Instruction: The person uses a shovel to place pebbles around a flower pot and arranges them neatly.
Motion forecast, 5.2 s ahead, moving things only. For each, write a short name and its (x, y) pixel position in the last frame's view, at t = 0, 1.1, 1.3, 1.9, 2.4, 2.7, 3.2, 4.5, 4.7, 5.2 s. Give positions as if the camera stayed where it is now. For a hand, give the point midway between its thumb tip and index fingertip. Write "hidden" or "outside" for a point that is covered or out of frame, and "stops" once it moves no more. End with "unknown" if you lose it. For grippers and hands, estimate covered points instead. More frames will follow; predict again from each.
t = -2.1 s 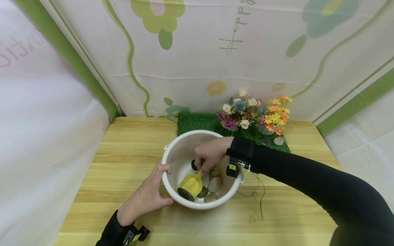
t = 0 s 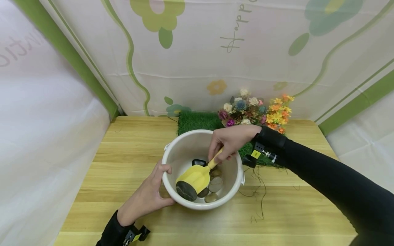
yellow plastic shovel: (199, 176) (198, 174) (200, 174) (215, 160) (241, 143) (260, 139) (276, 140) (272, 145) stops
dark gray oblong pebble: (186, 191) (185, 188) (187, 187) (199, 169) (223, 146) (246, 137) (265, 138) (262, 143) (262, 144) (255, 141)
right hand: (213, 164) (212, 164) (215, 163) (234, 153) (265, 143) (285, 142) (302, 145) (290, 152) stops

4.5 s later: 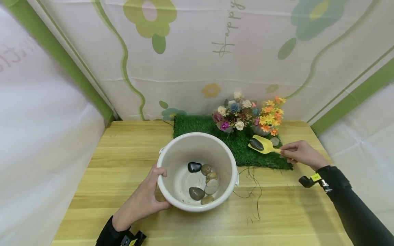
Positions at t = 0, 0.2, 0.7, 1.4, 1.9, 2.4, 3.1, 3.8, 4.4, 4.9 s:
yellow plastic shovel: (266, 146) (266, 146) (266, 145) (277, 146) (273, 148) (259, 139) (220, 143) (204, 153) (196, 165) (199, 176)
right hand: (283, 152) (281, 152) (282, 150) (297, 153) (300, 157) (287, 145) (243, 142) (218, 148) (208, 156) (205, 161)

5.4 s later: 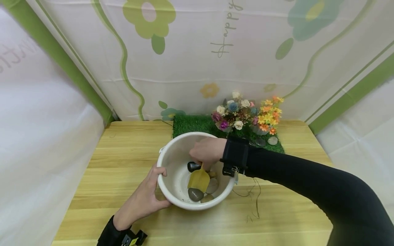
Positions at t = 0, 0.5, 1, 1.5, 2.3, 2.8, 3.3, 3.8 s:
yellow plastic shovel: (199, 180) (197, 183) (193, 187) (193, 187) (193, 185) (192, 182) (193, 180) (195, 178)
gray-brown rounded pebble: (195, 194) (191, 198) (188, 198) (188, 198) (187, 197) (185, 195) (183, 193) (184, 191)
right hand: (205, 163) (205, 169) (201, 180) (200, 180) (201, 174) (203, 169) (206, 165) (209, 164)

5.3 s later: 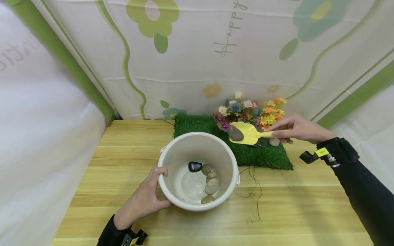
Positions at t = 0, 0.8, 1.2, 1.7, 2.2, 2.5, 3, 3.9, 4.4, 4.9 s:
yellow plastic shovel: (249, 134) (252, 141) (251, 143) (251, 143) (251, 143) (251, 142) (259, 141) (262, 133) (243, 129) (221, 132)
gray-brown rounded pebble: (236, 133) (240, 139) (240, 140) stops
right hand: (273, 135) (273, 145) (269, 147) (268, 147) (267, 145) (267, 145) (277, 144) (289, 139) (271, 130) (245, 130)

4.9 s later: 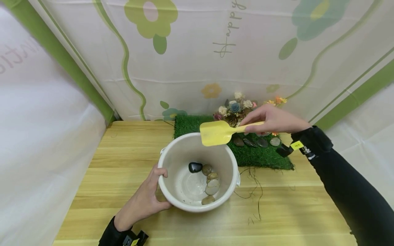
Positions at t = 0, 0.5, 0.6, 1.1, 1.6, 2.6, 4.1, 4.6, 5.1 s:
yellow plastic shovel: (220, 133) (205, 153) (204, 155) (206, 168) (208, 168) (211, 177) (206, 188) (205, 189) (203, 189)
off-white round pebble: (212, 187) (212, 187) (212, 187) (212, 187) (212, 187) (211, 189) (208, 200) (207, 201) (204, 201)
right hand: (245, 130) (222, 145) (220, 147) (217, 158) (215, 151) (211, 161) (210, 177) (209, 178) (207, 177)

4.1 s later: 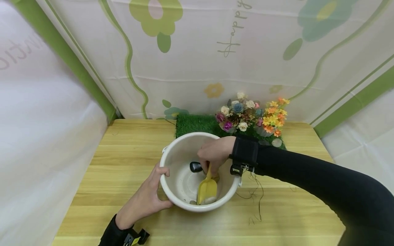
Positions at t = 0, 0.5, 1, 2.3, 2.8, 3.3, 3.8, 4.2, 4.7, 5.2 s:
yellow plastic shovel: (208, 188) (207, 189) (205, 189) (201, 186) (199, 184) (199, 181) (198, 180) (198, 180) (200, 179) (203, 176)
off-white round pebble: (210, 200) (209, 200) (205, 200) (198, 199) (195, 197) (193, 195) (190, 193) (190, 194) (190, 193) (192, 188)
right hand: (212, 177) (211, 178) (209, 177) (208, 175) (209, 169) (211, 167) (211, 165) (212, 165) (216, 164) (221, 161)

